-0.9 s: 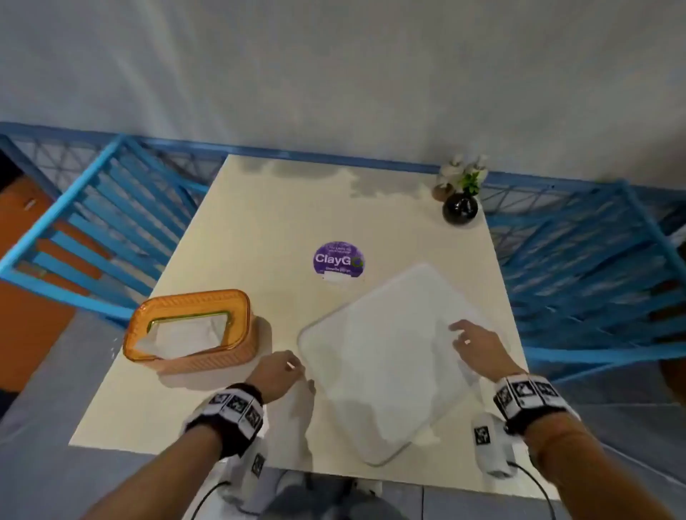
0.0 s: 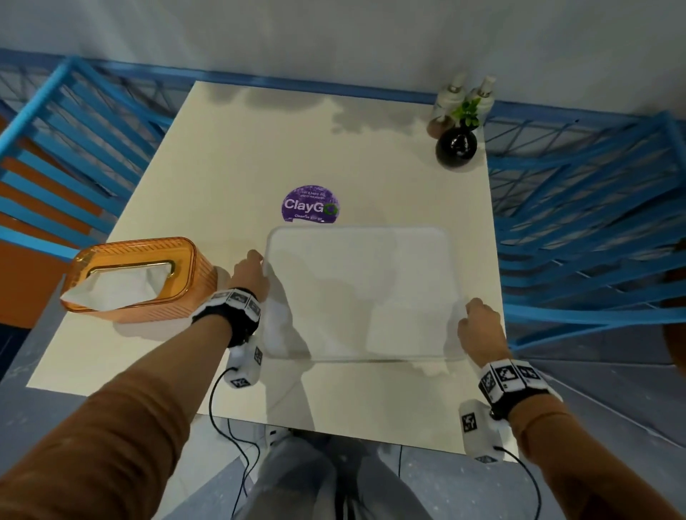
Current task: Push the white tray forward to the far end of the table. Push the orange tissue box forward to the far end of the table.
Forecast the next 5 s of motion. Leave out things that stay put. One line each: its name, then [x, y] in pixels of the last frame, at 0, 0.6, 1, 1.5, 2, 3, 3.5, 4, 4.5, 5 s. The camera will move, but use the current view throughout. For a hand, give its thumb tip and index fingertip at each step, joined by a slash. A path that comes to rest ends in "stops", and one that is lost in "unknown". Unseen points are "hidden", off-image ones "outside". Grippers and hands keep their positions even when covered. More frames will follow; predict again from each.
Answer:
white tray: [360, 293] [361, 281] [354, 225] [343, 167] [346, 135] stops
orange tissue box: [139, 279] [139, 279] [139, 279] [139, 279] [139, 279] [139, 279] [139, 279] [157, 279] [162, 246] [197, 166]
left hand: [259, 275]/[257, 261] [256, 322]/[255, 307] [256, 250]/[256, 243] [255, 183]/[256, 181] [265, 150]/[265, 152] [311, 142]/[316, 123] [37, 261]/[35, 242] [74, 282]/[94, 288] [98, 245]/[106, 244] [143, 150]/[155, 158]
right hand: [471, 321]/[469, 316] [466, 333]/[464, 327] [447, 273]/[443, 268] [425, 207]/[426, 205] [422, 175]/[418, 174] [383, 173]/[376, 169] [244, 259]/[237, 258] [173, 258]/[196, 256] [177, 230]/[185, 240] [220, 147]/[223, 162]

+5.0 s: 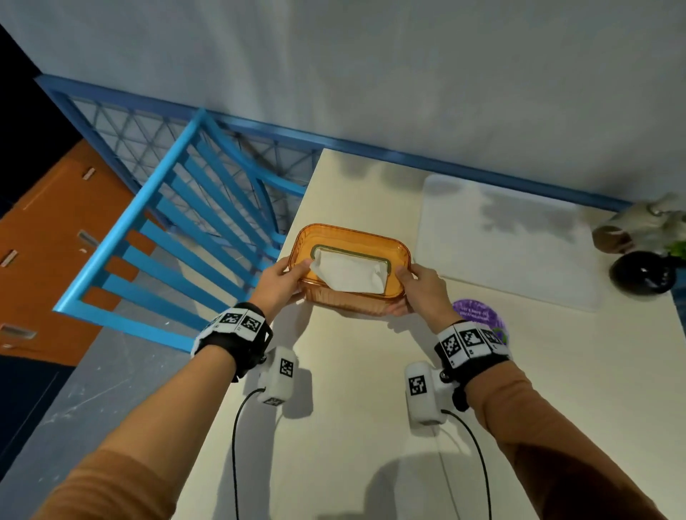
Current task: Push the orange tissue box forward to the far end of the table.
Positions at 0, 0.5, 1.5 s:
orange tissue box: [349, 268] [355, 247] [366, 155]
left hand: [310, 259]/[311, 260] [345, 269]/[301, 227] [364, 165]/[320, 137]
right hand: [399, 264]/[392, 276] [383, 276]/[402, 237] [390, 165]/[401, 149]

